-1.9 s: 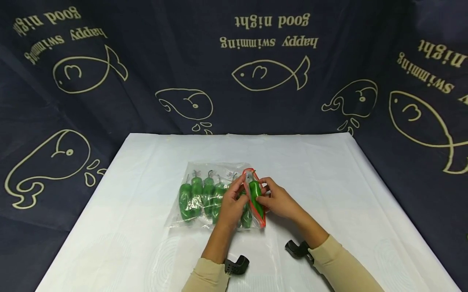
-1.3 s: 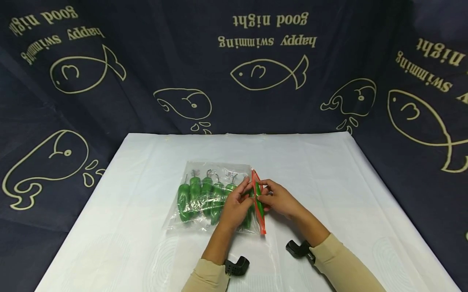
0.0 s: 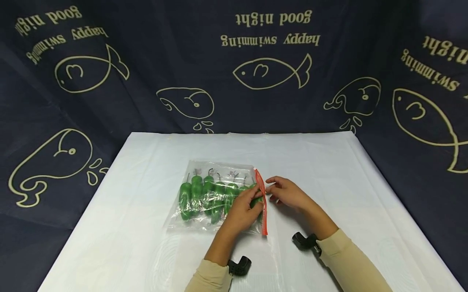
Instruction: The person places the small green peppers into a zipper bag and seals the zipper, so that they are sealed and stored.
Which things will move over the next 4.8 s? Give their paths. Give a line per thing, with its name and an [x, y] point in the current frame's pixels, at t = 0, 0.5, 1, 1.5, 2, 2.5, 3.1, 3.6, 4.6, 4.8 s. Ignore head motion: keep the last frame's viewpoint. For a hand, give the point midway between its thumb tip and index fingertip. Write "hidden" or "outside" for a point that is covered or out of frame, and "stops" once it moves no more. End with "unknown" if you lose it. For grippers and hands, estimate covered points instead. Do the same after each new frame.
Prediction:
right hand: [268, 187] [261, 166] [256, 167] [263, 166] [263, 173] [261, 177] [265, 175] [267, 174] [268, 186] [270, 182]

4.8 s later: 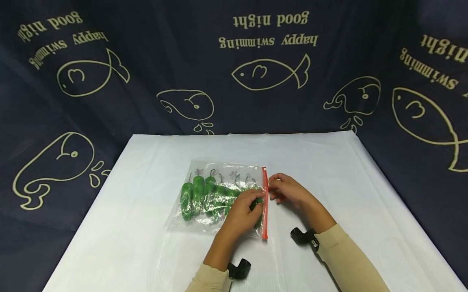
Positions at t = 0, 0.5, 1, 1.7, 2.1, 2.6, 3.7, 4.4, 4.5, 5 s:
left hand: [263, 199] [255, 173] [252, 155] [259, 161] [259, 163] [259, 161] stops
right hand: [270, 183] [271, 170] [266, 164] [268, 163] [263, 166] [261, 165] [260, 173] [262, 173] [262, 175] [262, 185]

